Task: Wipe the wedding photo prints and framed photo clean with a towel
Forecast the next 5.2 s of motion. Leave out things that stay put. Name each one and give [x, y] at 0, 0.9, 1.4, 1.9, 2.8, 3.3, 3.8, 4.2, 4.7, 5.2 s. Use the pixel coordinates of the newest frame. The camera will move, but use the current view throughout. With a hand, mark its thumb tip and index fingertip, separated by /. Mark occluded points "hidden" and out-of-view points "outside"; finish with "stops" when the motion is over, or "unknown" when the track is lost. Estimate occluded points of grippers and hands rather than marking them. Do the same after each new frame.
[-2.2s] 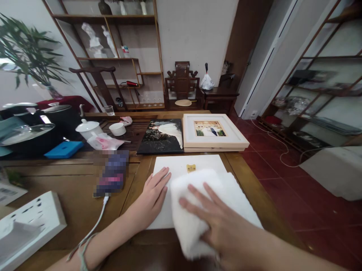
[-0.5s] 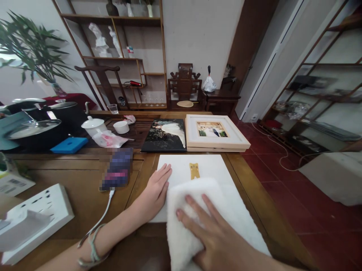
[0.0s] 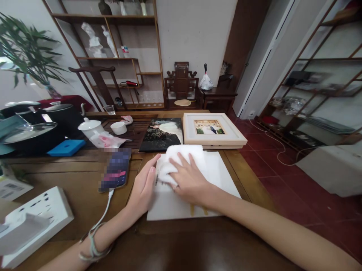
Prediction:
white towel: [184, 166] [177, 160] [233, 173] [217, 164] [215, 161] [241, 214] [206, 161] [216, 211] [198, 160] [204, 194]
left hand: [153, 167]/[160, 156] [171, 185]/[177, 174] [171, 184]/[174, 171] [170, 185]/[174, 171] [170, 186]/[174, 171] [171, 186]/[175, 171] [168, 184]/[175, 171] unknown
right hand: [169, 185]/[167, 177] [160, 162]/[164, 166] [224, 170]/[222, 172] [220, 179]/[214, 180] [214, 175]/[208, 174] [268, 242]/[233, 243] [194, 175]/[192, 172] [202, 249]/[191, 234] [184, 173]/[182, 169] [194, 235]/[188, 218]

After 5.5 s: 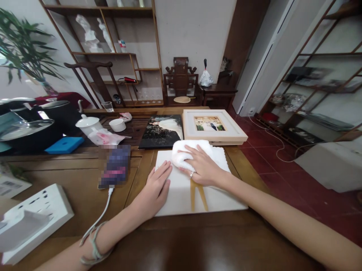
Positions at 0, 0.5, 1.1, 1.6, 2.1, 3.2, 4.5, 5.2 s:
white towel: [197, 158] [207, 212] [187, 183] [209, 164] [194, 156] [220, 162] [233, 188] [213, 203]
left hand: [169, 180]/[176, 167] [167, 180]/[175, 168] [158, 170]/[165, 155] [171, 181]/[177, 170] stops
right hand: [180, 171]/[178, 165] [191, 249]/[187, 239] [172, 226]/[171, 213] [193, 160]/[196, 169] [187, 163]/[180, 163] [220, 182]/[215, 183] [220, 197]/[209, 189] [227, 242]/[206, 227]

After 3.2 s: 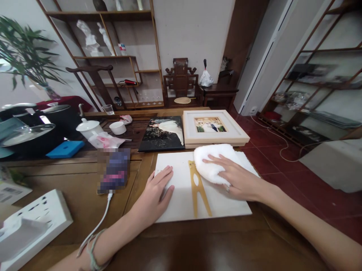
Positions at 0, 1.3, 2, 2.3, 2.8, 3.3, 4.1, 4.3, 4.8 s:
white towel: [222, 166] [236, 193] [215, 209] [204, 176] [205, 187] [203, 168] [202, 179] [194, 167] [195, 205]
left hand: [172, 187]/[177, 173] [172, 186]/[175, 173] [171, 186]/[175, 173] [172, 187]/[176, 173] [170, 186]/[177, 174] [169, 184]/[174, 170] [168, 183]/[174, 170] [164, 179]/[167, 162] [152, 172]/[165, 165]
right hand: [221, 186]/[216, 187] [222, 203]/[211, 194] [231, 252]/[208, 235] [207, 203]/[191, 193] [211, 220]/[192, 208] [193, 177]/[183, 172] [199, 203]/[183, 193] [183, 185]/[177, 177] [203, 241]/[192, 232]

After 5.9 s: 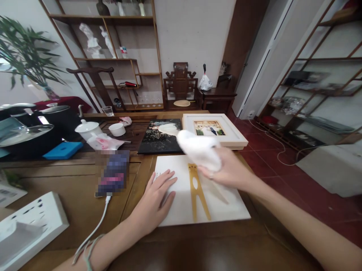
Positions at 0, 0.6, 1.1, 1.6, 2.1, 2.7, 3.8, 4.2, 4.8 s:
white towel: [201, 152] [208, 179] [202, 176] [226, 173] [244, 173] [241, 167] [293, 171] [286, 166] [247, 181]
left hand: [172, 192]/[179, 180] [171, 193]/[180, 179] [172, 192]/[181, 179] [176, 198]/[186, 181] [177, 199]/[184, 181] [177, 199]/[183, 182] [177, 199]/[183, 183] [177, 199]/[182, 183] [173, 191]/[173, 175]
right hand: [201, 168]/[195, 164] [216, 204]/[198, 200] [228, 192]/[213, 192] [242, 182]/[235, 187] [260, 183]/[247, 187] [231, 183]/[228, 183] [306, 136]/[295, 122] [283, 160]/[288, 149] [235, 208]/[245, 221]

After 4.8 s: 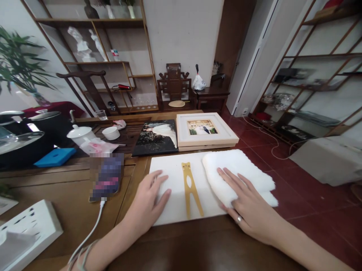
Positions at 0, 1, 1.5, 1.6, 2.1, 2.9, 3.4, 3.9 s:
white towel: [236, 175] [227, 194] stops
white wedding photo print of a couple: [189, 186] [134, 218] [152, 150] [155, 159] [128, 177] [130, 126] [136, 128] [140, 132]
dark wedding photo print of a bride: [156, 137] [156, 137] [156, 137] [156, 137] [156, 137] [150, 148] [150, 146] [142, 155]
left hand: [166, 190]/[166, 175] [102, 187]/[110, 177] [83, 190]/[71, 159] [75, 193]/[113, 159] [116, 194]/[123, 172] [148, 144]/[139, 138] [143, 152]/[140, 149] [132, 162]/[131, 159]
right hand: [227, 202]/[236, 214] [210, 263]/[205, 235] [180, 175]/[178, 164] [183, 149]/[187, 142] [161, 155]/[160, 159] [158, 134]/[138, 128] [157, 134]/[139, 129] [160, 136]/[141, 131]

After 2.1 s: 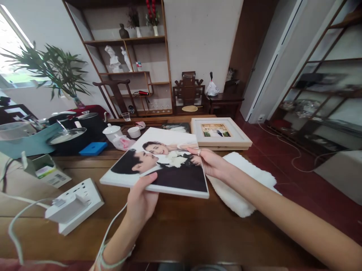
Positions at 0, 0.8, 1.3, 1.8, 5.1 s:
white towel: [243, 184] [243, 184] [243, 184] [243, 184] [257, 180]
white wedding photo print of a couple: [160, 162] [160, 124] [162, 126] [164, 131] [176, 138]
dark wedding photo print of a bride: [176, 127] [174, 143] [171, 143] [166, 149] [189, 210]
left hand: [156, 170]/[158, 156] [172, 139]/[165, 135] [164, 148]/[162, 145] [157, 155]/[157, 152] [155, 212]/[151, 195]
right hand: [183, 148]/[182, 153] [180, 132]/[164, 127] [178, 132]/[164, 128] [180, 135]/[164, 130] [275, 200]/[263, 189]

